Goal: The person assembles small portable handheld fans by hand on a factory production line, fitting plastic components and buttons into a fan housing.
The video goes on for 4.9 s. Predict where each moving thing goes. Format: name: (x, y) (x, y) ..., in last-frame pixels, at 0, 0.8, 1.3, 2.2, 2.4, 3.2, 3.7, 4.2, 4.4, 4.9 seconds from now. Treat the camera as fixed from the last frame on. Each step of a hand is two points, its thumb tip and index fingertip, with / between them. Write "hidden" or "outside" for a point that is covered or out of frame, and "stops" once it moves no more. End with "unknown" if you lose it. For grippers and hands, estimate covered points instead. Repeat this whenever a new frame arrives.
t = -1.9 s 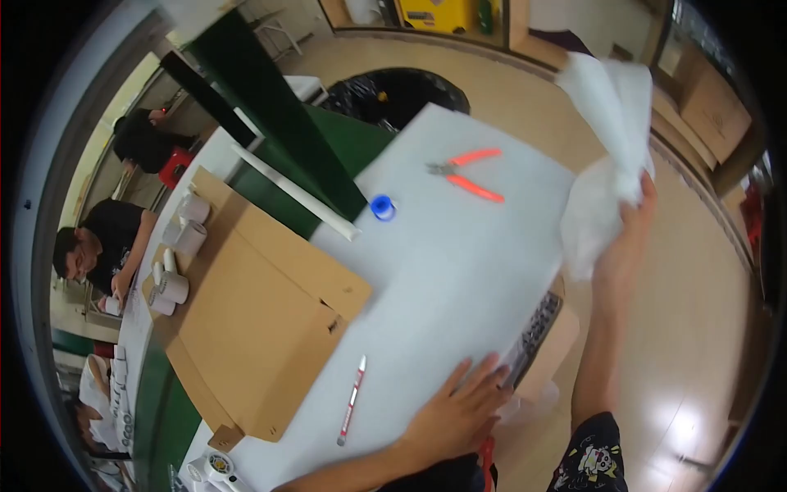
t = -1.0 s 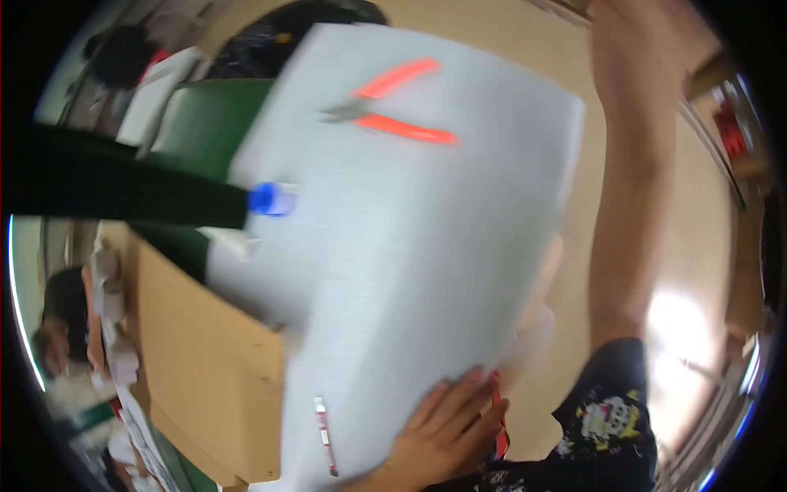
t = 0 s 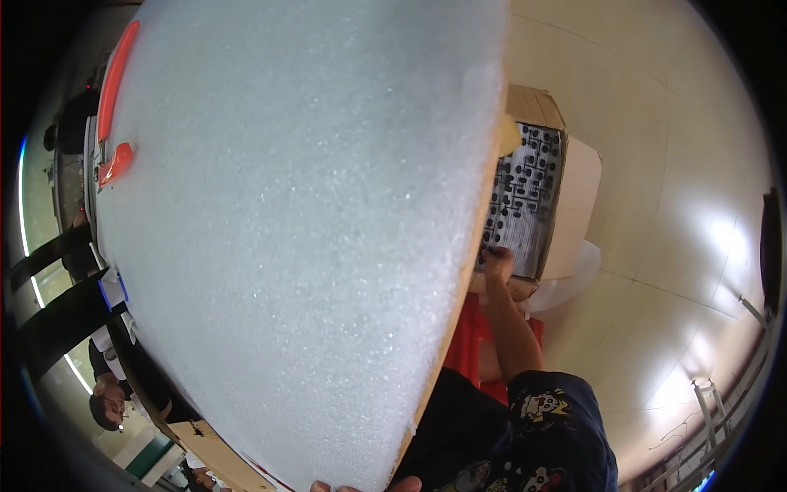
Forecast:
black plastic button sprue: (492, 240) (484, 301) outside (314, 491) outside outside outside outside outside outside
red craft knife: (277, 474) (277, 474) (277, 474) (277, 474) (277, 474) (293, 470) (262, 457) stops
right hand: (482, 252)/(492, 251) (516, 257)/(519, 251) outside outside outside (298, 479)/(286, 485) (278, 473)/(261, 475) (323, 486)/(320, 487) outside outside

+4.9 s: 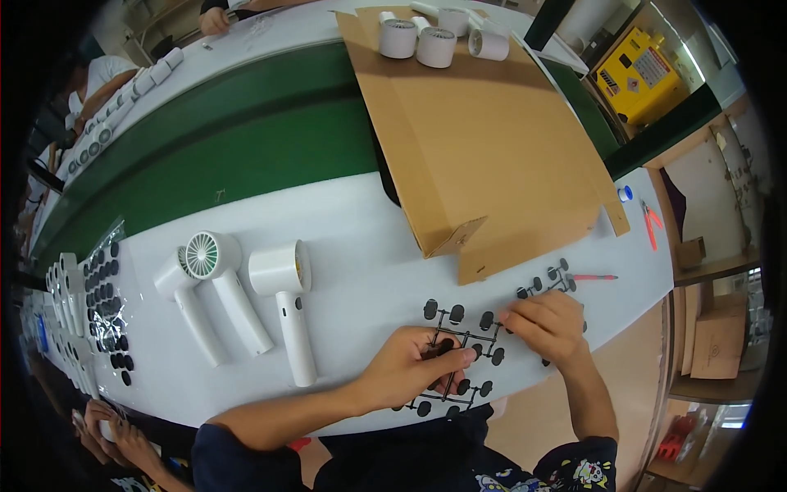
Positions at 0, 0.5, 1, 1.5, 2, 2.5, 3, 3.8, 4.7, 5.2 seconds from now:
black plastic button sprue: (455, 359) (442, 349) (439, 352) (440, 349) (458, 336) (441, 338) (459, 349) (454, 352) (448, 351) (467, 360)
left hand: (472, 353)/(460, 372) (454, 341)/(441, 363) (453, 338)/(441, 367) (453, 351)/(454, 346) (467, 335)/(458, 342) (448, 335)/(442, 345) (471, 351)/(465, 343) (464, 366)/(457, 359) (448, 347)/(461, 338) (453, 350)/(455, 343)
right hand: (512, 322)/(509, 311) (496, 326)/(482, 309) (515, 318)/(514, 312) (462, 355)/(461, 329) (491, 334)/(497, 328) (487, 315)/(487, 302) (497, 318)/(488, 309) (469, 332)/(462, 302) (471, 337)/(472, 309) (487, 347)/(496, 340)

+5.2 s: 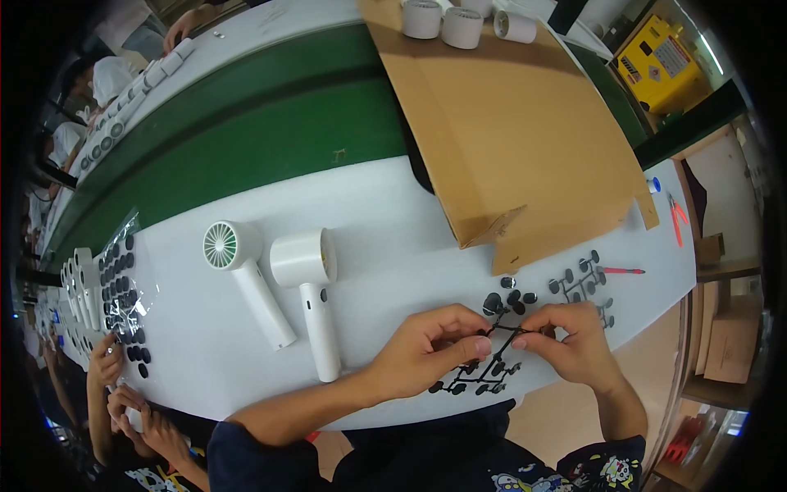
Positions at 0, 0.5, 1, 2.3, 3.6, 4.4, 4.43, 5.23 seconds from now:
black plastic button sprue: (497, 354) (514, 361) (506, 362) (525, 344) (534, 341) (543, 350) (543, 350) (519, 343)
left hand: (484, 344)/(485, 336) (493, 318)/(501, 286) (490, 327)/(503, 308) (486, 350)/(501, 331) (480, 354)/(493, 333) (497, 376)/(506, 370) (495, 374)/(504, 367) (497, 338)/(509, 340)
right hand: (518, 342)/(526, 334) (533, 350)/(539, 344) (521, 358)/(531, 352) (553, 331)/(559, 327) (562, 336)/(576, 332) (563, 339)/(575, 328) (563, 340)/(575, 329) (545, 336)/(555, 327)

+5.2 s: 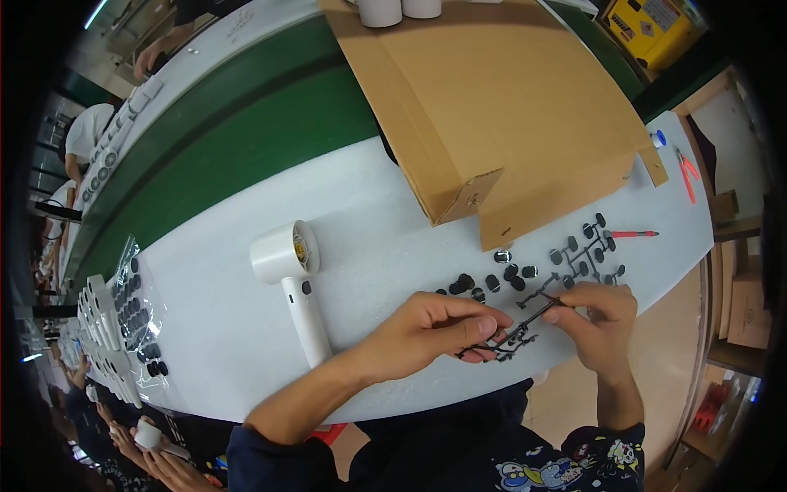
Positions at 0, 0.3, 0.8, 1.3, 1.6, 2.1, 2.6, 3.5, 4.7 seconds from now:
black plastic button sprue: (519, 325) (514, 321) (517, 315) (537, 304) (529, 307) (516, 317) (522, 294) (517, 307) (498, 328)
left hand: (491, 322)/(508, 322) (486, 322)/(502, 314) (479, 309)/(482, 294) (484, 330)/(504, 315) (477, 316)/(492, 311) (476, 315)/(489, 309) (460, 294)/(473, 280) (476, 303)/(487, 285) (476, 334)/(501, 319)
right hand: (548, 315)/(558, 304) (541, 307)/(547, 298) (543, 305)/(547, 298) (571, 286)/(576, 277) (564, 297)/(574, 288) (555, 305)/(573, 296) (562, 291)/(568, 283) (548, 292)/(550, 290) (523, 315)/(533, 296)

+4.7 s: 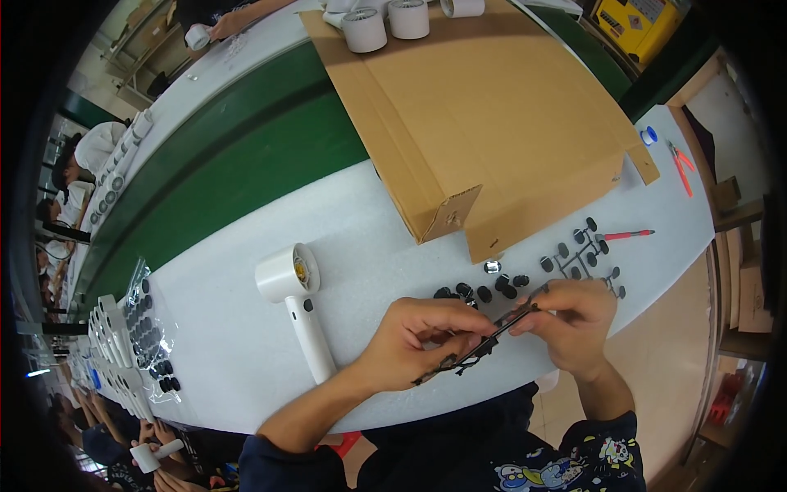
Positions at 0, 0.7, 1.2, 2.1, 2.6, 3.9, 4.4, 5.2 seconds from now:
black plastic button sprue: (489, 337) (489, 319) (721, 214) hidden hidden hidden hidden hidden
white handheld fan: (363, 30) (363, 30) (363, 30) (363, 30) (363, 30) (360, 29) (364, 36) (407, 302)
black oval button: hidden hidden hidden hidden hidden (494, 335) (489, 336) (402, 319)
left hand: (470, 343)/(493, 328) (463, 322)/(471, 310) (443, 315)/(455, 315) (493, 350)/(496, 288) (466, 359)/(459, 295) (327, 45)/(340, 22) (331, 57)/(338, 33) (413, 345)/(411, 306)
right hand: (513, 324)/(522, 304) (519, 315)/(532, 298) (719, 236)/(718, 223) (490, 354)/(491, 330) (467, 359)/(465, 340) (503, 343)/(511, 336) (498, 342)/(503, 335) (410, 326)/(405, 319)

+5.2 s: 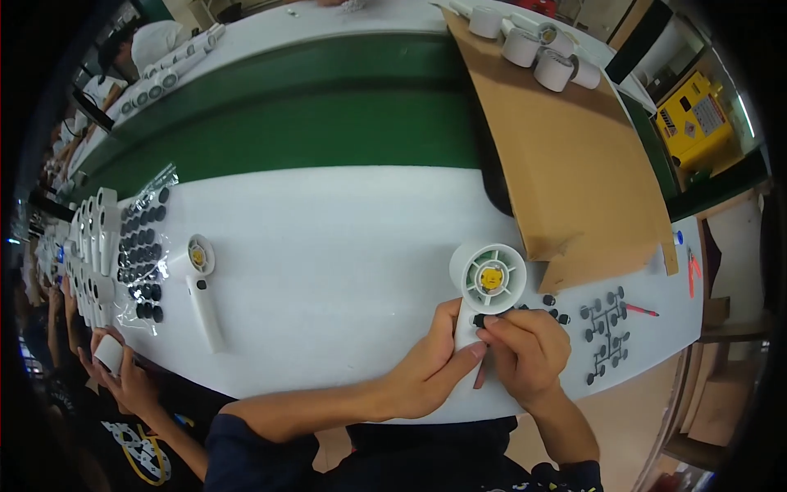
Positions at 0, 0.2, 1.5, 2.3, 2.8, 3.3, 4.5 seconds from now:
red craft knife: (639, 309) (639, 309) (666, 345) (563, 330) (549, 332) (535, 348) hidden
white handheld fan: (480, 307) (475, 306) (471, 298) (458, 290) (462, 289) (468, 287) (427, 266)
black oval button: (481, 321) (473, 316) (472, 306) (458, 298) (461, 296) (467, 296) (427, 278)
left hand: (480, 348)/(483, 312) (475, 346)/(472, 313) (469, 333)/(471, 304) (460, 325)/(460, 298) (463, 320)/(463, 297) (467, 323)/(466, 297) (426, 275)/(433, 279)
right hand: (481, 330)/(491, 321) (478, 328)/(482, 316) (672, 324)/(673, 306) (531, 323)/(542, 309) (513, 324)/(529, 327) (486, 323)/(495, 321) (669, 330)/(669, 327)

